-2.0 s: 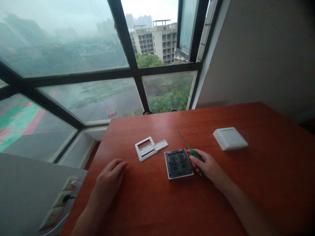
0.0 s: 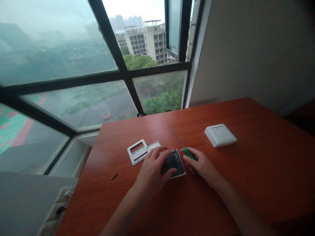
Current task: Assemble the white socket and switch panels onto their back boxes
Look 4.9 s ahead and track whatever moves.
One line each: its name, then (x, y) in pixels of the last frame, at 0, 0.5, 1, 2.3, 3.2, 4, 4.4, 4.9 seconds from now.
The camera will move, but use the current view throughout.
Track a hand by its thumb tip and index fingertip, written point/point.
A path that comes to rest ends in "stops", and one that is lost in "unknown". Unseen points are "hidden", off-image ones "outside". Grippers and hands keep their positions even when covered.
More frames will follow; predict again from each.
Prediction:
green-handled screwdriver: (186, 151) (195, 149) (213, 146) (209, 151) (205, 153) stops
left hand: (172, 169)/(173, 153) (173, 178)/(172, 157) stops
right hand: (183, 156)/(180, 152) (195, 154)/(191, 148) (220, 154)/(211, 141) (205, 149)/(208, 144) (198, 154)/(202, 146) stops

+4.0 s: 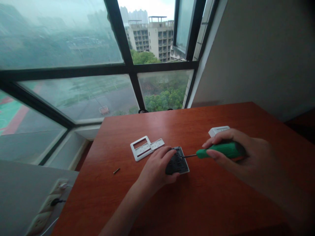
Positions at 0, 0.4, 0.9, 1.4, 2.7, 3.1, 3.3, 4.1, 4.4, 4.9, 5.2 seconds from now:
green-handled screwdriver: (215, 152) (213, 152) (215, 153) (213, 152) (198, 145) (197, 142) (197, 142) (196, 141) (195, 142) (197, 139) (195, 139)
right hand: (209, 151)/(213, 145) (206, 152)/(211, 146) (208, 152)/(212, 147) (206, 151)/(211, 145) (190, 149)/(193, 140) (193, 145)/(194, 138) (196, 147)/(194, 140) (189, 143)/(192, 136) (194, 144)/(188, 134) (190, 139)/(196, 133) (192, 140)/(189, 132)

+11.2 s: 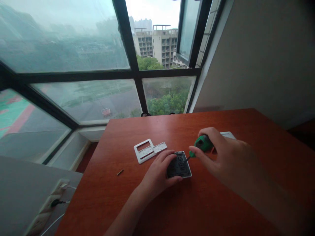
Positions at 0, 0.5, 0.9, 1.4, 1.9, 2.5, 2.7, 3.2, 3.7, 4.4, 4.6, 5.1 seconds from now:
green-handled screwdriver: (199, 146) (196, 143) (191, 147) (188, 148) (188, 148) (188, 148) (187, 148) (187, 148) (187, 148) (195, 147) (206, 147) (198, 153)
small metal screw: (120, 172) (120, 172) (120, 173) (135, 169) (171, 160) (173, 159) (172, 160) hidden hidden hidden hidden hidden
left hand: (180, 180)/(179, 157) (156, 167)/(156, 154) (120, 174)/(120, 173) (133, 172)/(133, 172) (164, 163)/(169, 163) (165, 162)/(170, 164) (165, 162)/(169, 163) (168, 164)/(171, 166) (167, 164)/(170, 165) (164, 168)/(166, 158) (170, 177)/(168, 154) (172, 182)/(170, 155)
right hand: (193, 147)/(202, 140) (206, 144)/(206, 144) (198, 149)/(197, 148) (196, 151)/(195, 150) (195, 151)/(193, 150) (194, 151)/(193, 150) (194, 151)/(193, 150) (194, 151)/(193, 150) (194, 151)/(193, 150) (204, 150)/(202, 146) (212, 148)/(212, 142) (192, 150)/(194, 149)

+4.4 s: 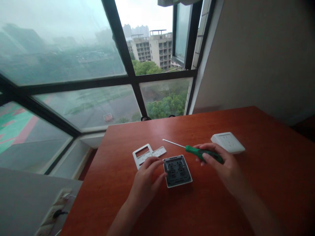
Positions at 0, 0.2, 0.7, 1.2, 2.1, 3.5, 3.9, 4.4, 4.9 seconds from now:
green-handled screwdriver: (194, 151) (204, 151) (196, 159) (194, 159) (181, 157) (170, 149) (172, 151) (170, 154) (170, 148)
left hand: (164, 174)/(166, 163) (171, 183)/(167, 159) (173, 189)/(169, 160) (173, 187)/(170, 161) (171, 182)/(170, 163) (166, 173)/(172, 170) (167, 175)/(172, 169) (169, 177)/(172, 167) (173, 187)/(172, 160)
right hand: (204, 154)/(202, 149) (210, 152)/(210, 145) (190, 156)/(191, 155) (186, 158)/(188, 157) (169, 158)/(177, 157) (166, 155)/(162, 144) (176, 159)/(163, 149) (166, 160)/(165, 152) (165, 152)/(166, 144)

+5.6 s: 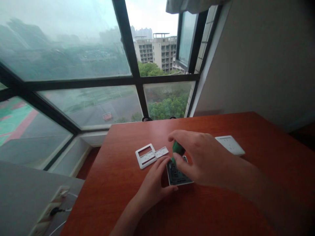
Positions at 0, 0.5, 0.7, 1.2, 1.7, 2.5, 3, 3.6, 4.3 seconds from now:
right hand: (174, 154)/(171, 145) (174, 154)/(170, 146) (170, 154)/(169, 147) (173, 156)/(169, 146) (169, 153)/(170, 146) (167, 155)/(166, 143) (167, 153)/(166, 137) (173, 156)/(161, 136) (167, 152)/(168, 140)

